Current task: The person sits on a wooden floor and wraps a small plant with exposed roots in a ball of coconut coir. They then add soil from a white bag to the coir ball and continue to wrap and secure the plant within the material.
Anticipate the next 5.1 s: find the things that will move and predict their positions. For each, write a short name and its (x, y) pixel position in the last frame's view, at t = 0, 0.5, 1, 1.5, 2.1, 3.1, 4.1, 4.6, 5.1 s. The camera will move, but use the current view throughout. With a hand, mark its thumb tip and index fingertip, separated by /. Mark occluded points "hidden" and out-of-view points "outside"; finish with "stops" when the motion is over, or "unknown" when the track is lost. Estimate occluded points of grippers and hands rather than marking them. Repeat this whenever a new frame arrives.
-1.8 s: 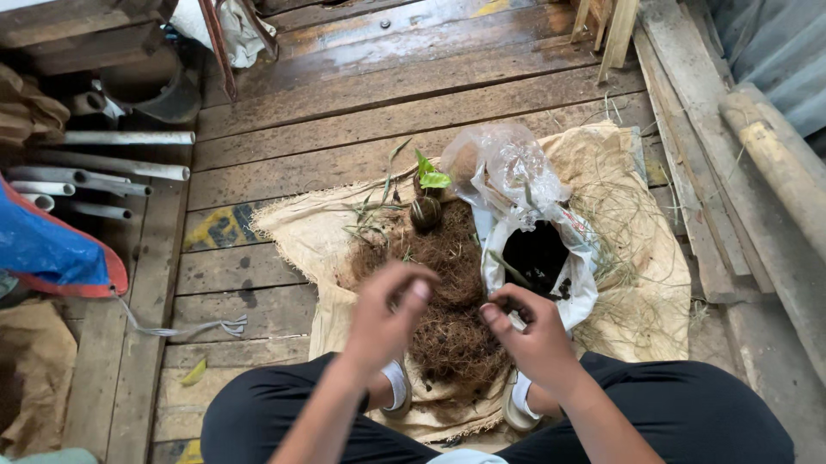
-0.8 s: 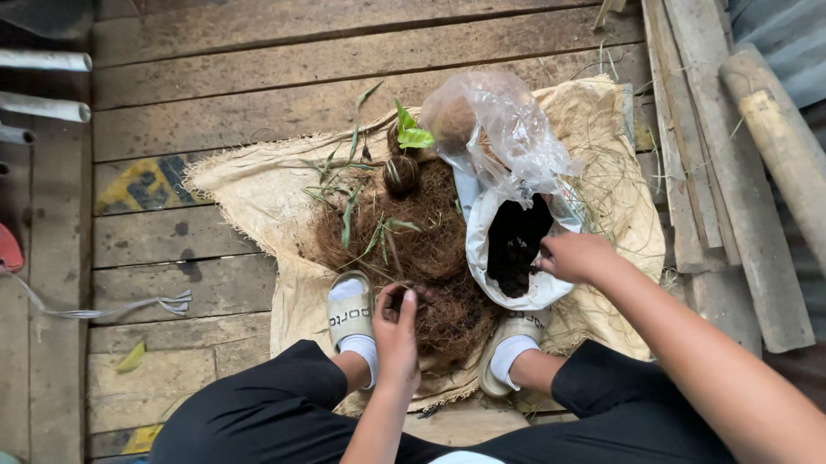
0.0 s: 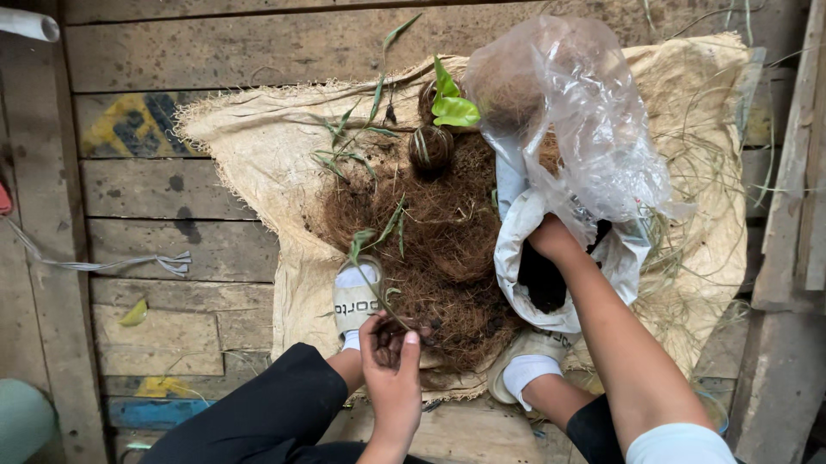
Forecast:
thin-stemmed plant with narrow leaves: (368, 277) (364, 285) (407, 274) (408, 275) (439, 297) (430, 300) (404, 348) (378, 443) outside
handful of dark soil: hidden hidden hidden (600, 220) (626, 241) (623, 256) (643, 269) (647, 246) (668, 233)
left hand: (411, 335)/(390, 314) (407, 328)/(395, 310) (441, 332)/(436, 315) (450, 330)/(445, 309) (469, 352)/(466, 331) (463, 342)/(457, 320) (474, 371)/(473, 348) outside/(450, 452) outside
right hand: (524, 223)/(534, 205) (525, 244)/(537, 212) (536, 243)/(538, 237) (599, 198)/(595, 191) (615, 242)/(623, 241) (613, 267)/(628, 268) (646, 270)/(652, 265) (641, 248)/(651, 232) (629, 249)/(681, 212)

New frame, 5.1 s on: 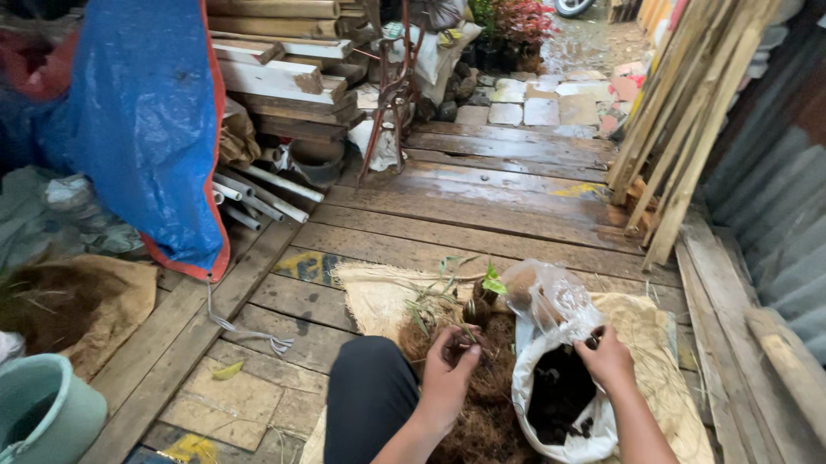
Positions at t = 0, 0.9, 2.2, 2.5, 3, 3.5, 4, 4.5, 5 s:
thin-stemmed plant with narrow leaves: (439, 313) (492, 274) (500, 264) (491, 265) (473, 261) (471, 259) (473, 265) (471, 267) (466, 284)
handful of dark soil: (594, 339) (636, 298) (622, 316) (625, 327) (576, 314) (522, 300) (525, 299) (526, 302) (504, 308)
left hand: (477, 347)/(475, 334) (528, 305)/(532, 293) (515, 297)/(518, 288) (511, 295)/(514, 286) (508, 283)/(507, 277) (507, 288)/(503, 280) (505, 284)/(509, 286) (506, 284)/(510, 285) (478, 283)/(508, 278)
right hand: (575, 344)/(599, 332) (639, 285)/(634, 302) (633, 300)/(625, 317) (633, 302)/(630, 329) (594, 297)/(575, 302) (521, 300)/(517, 289) (521, 300)/(526, 288) (523, 300)/(524, 290) (495, 309)/(499, 298)

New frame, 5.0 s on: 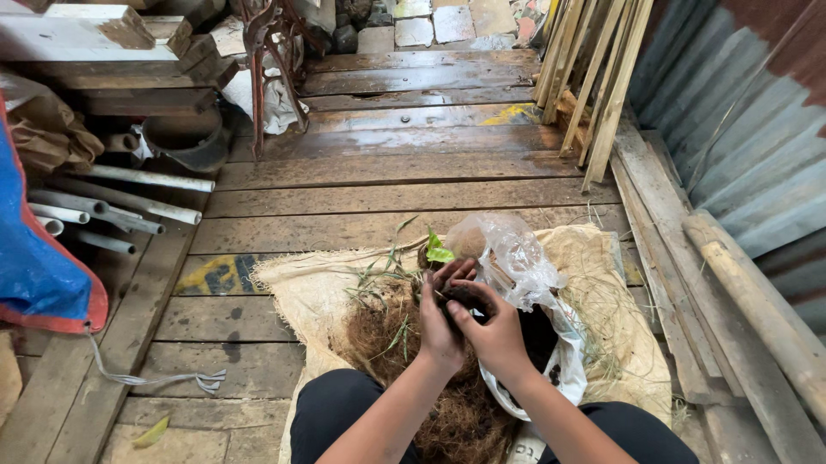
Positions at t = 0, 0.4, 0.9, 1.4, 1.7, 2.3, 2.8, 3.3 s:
thin-stemmed plant with narrow leaves: (410, 280) (405, 282) (397, 282) (391, 284) (385, 277) (394, 269) (395, 266) (388, 255)
handful of dark soil: (462, 300) (454, 306) (444, 306) (438, 311) (427, 303) (431, 297) (418, 304) (411, 311)
left hand: (425, 276)/(460, 261) (419, 278)/(454, 270) (409, 279)/(442, 281) (405, 277)/(434, 289) (395, 265)/(416, 288) (409, 263)/(425, 286) (406, 270)/(419, 285) (390, 273)/(408, 303)
right hand: (452, 307)/(454, 289) (450, 306)/(453, 285) (452, 307)/(448, 291) (442, 317)/(438, 300) (457, 330)/(440, 305) (548, 287)/(529, 287) (528, 371)/(539, 365) (503, 367)/(507, 340)

